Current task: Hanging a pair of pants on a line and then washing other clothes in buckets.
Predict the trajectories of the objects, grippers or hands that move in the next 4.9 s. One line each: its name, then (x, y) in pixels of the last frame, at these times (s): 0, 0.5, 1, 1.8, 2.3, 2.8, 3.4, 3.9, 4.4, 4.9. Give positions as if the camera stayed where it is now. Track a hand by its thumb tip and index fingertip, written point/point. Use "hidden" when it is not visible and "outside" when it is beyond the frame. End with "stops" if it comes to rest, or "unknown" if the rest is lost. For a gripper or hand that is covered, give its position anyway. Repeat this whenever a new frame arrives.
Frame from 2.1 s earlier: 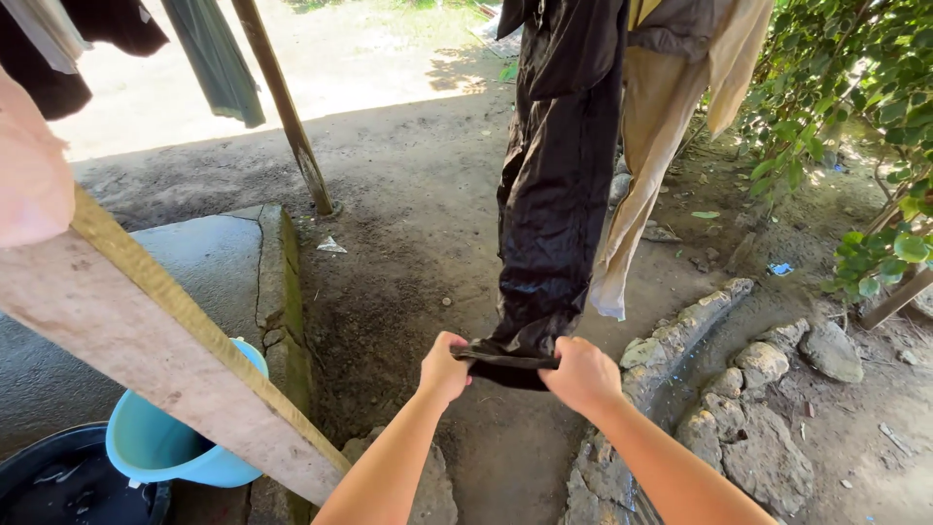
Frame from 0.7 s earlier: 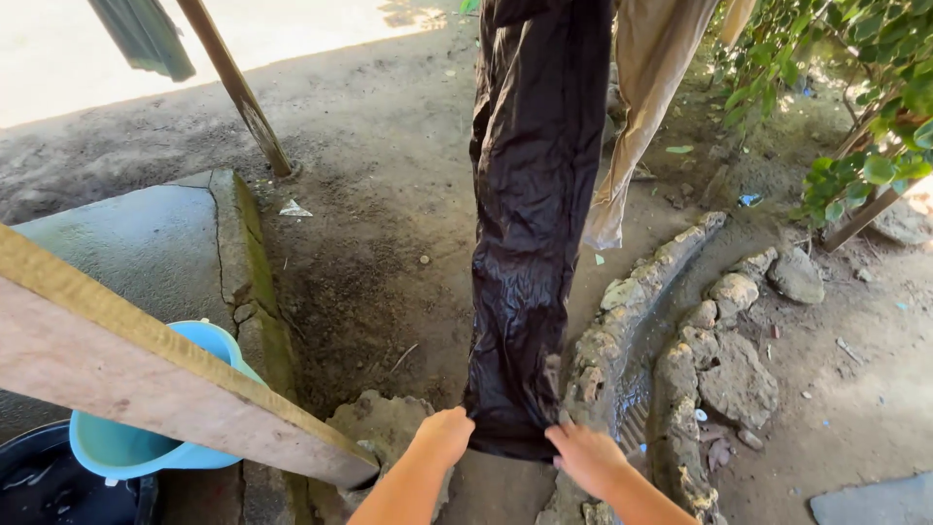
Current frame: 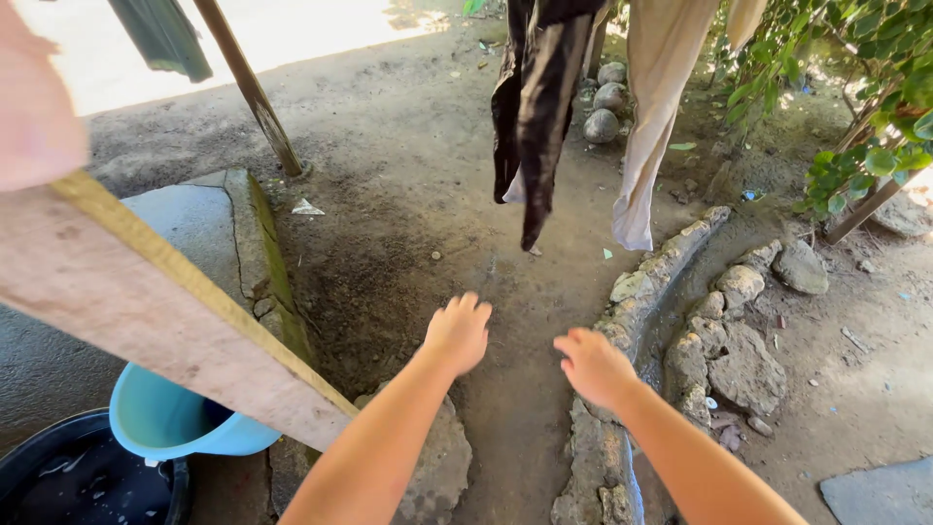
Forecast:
left hand: (483, 333)/(484, 315) (460, 264)/(455, 220) (368, 272)/(354, 221) (255, 392)/(224, 359) (169, 489)/(124, 465) outside outside (28, 523)/outside (81, 452)/(37, 425) (104, 440)/(76, 407)
right hand: (565, 364)/(557, 346) (549, 278)/(544, 248) (450, 277)/(436, 251) (399, 358)/(374, 342) (317, 361)/(297, 357) (207, 455)/(189, 457) (141, 467)/(115, 452) (230, 375)/(209, 360) (276, 322)/(263, 305) (308, 340)/(302, 312)

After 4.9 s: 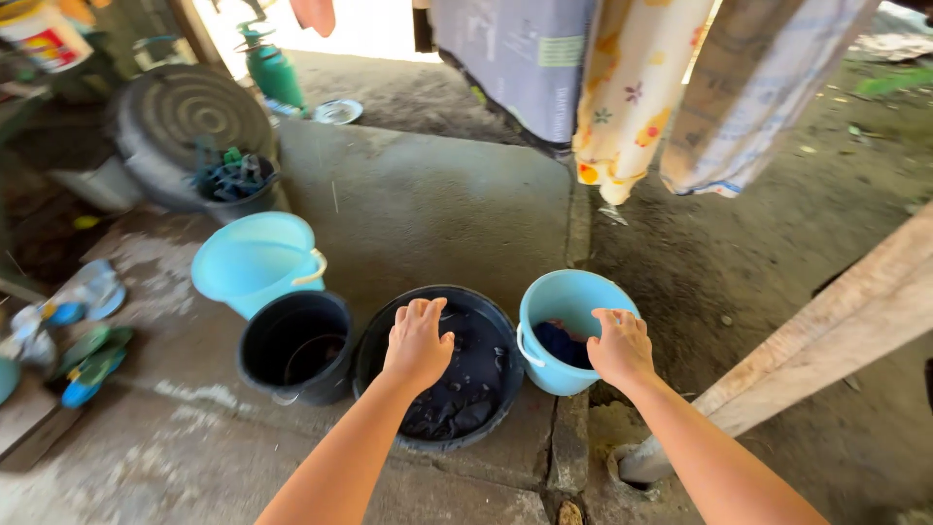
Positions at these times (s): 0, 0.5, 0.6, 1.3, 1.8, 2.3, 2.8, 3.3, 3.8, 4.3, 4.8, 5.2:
light blue bucket with white handle: (574, 330) (574, 330) (574, 330) (574, 330) (570, 342) (569, 336) (570, 376) (561, 410) (561, 417) (565, 397) stops
dark blue cloth: (563, 346) (563, 346) (563, 346) (563, 346) (563, 346) (563, 346) (563, 346) (563, 346) (563, 346) (552, 408) (556, 402) (535, 407)
left hand: (451, 336)/(443, 300) (461, 349)/(459, 308) (466, 350)/(464, 309) (470, 375)/(467, 337) (474, 380)/(473, 345) (473, 380)/(471, 343) (472, 404)/(469, 363) (477, 422)/(473, 377) (500, 431)/(495, 385) (528, 430)/(512, 379) (535, 428)/(518, 375) (511, 426)/(503, 375)
right hand: (595, 340)/(598, 312) (595, 380)/(605, 353) (590, 386)/(599, 358) (575, 398)/(573, 367) (576, 402)/(570, 389) (573, 401)/(570, 384) (566, 439)/(564, 430) (536, 486)/(534, 474) (563, 425)/(564, 416) (545, 439)/(541, 424) (544, 450)/(539, 430) (567, 424)/(568, 420)

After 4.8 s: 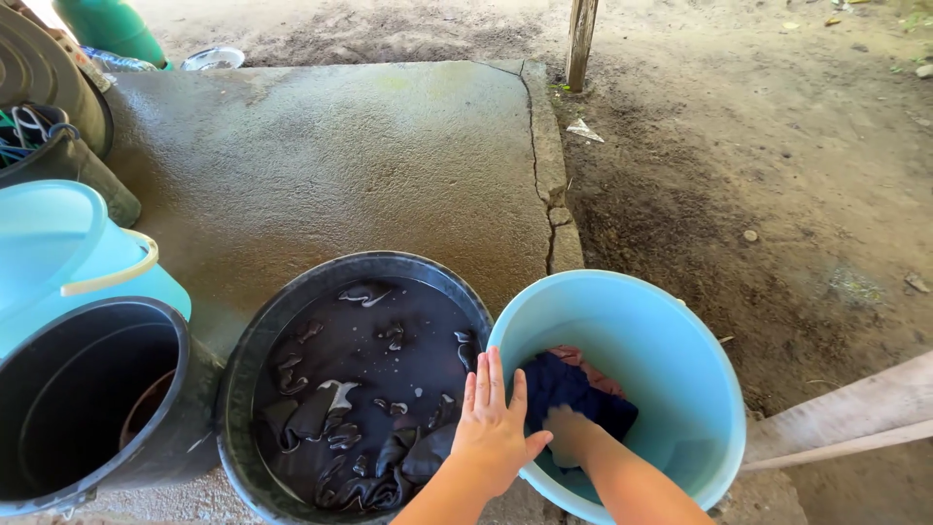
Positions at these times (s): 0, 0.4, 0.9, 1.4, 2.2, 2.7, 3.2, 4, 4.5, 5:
dark blue cloth: (571, 397) (544, 446) hidden hidden (830, 215) (515, 250) (324, 274) (316, 239) (302, 215) (308, 224)
left hand: (549, 435)/(516, 367) (517, 439)/(497, 372) (545, 468)/(524, 419) (562, 285)/(565, 275) (566, 117)/(576, 118) (438, 150)/(453, 149) (248, 124)/(253, 133) (198, 206)/(197, 209) (318, 266)/(292, 253) (418, 256)/(420, 246)
right hand: (560, 450)/(550, 426) (586, 417)/(586, 411) (573, 330)/(591, 334) (659, 267)/(649, 244) (571, 312)/(578, 302) (505, 318)/(503, 325) (427, 278)/(443, 275) (478, 176)/(468, 165) (519, 172)/(506, 168) (444, 166)/(448, 152)

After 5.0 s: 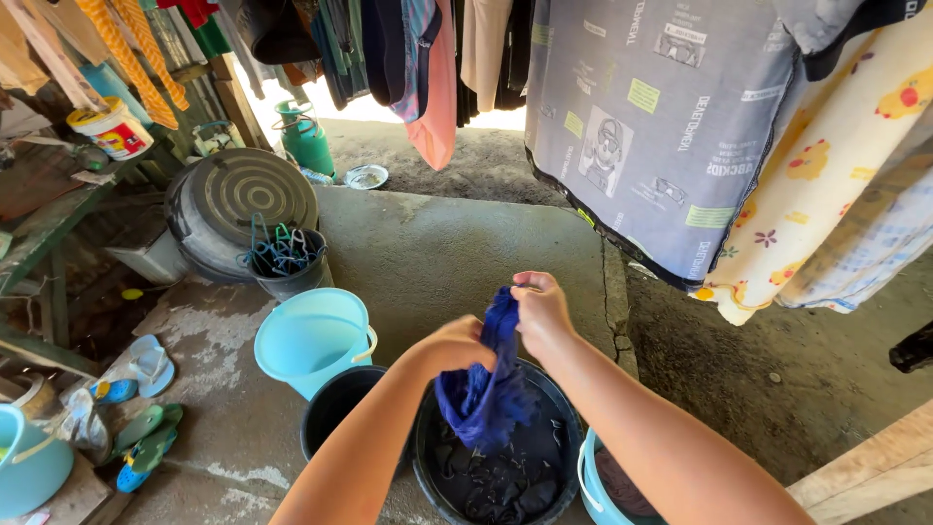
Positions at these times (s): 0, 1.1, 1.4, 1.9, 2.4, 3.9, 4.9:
dark blue cloth: (485, 382) (507, 371) (512, 378) (506, 363) (527, 366) (668, 428) (623, 487)
left hand: (484, 353)/(485, 343) (502, 280)/(502, 273) (492, 300)/(482, 314) (530, 286)/(520, 286) (513, 300)/(507, 302) (581, 325)/(573, 322) (576, 323)/(568, 320)
right hand: (512, 289)/(515, 278) (527, 301)/(524, 291) (541, 294)/(538, 290) (515, 296)/(527, 265) (541, 289)/(538, 277) (711, 374)/(693, 367) (665, 351)/(659, 351)

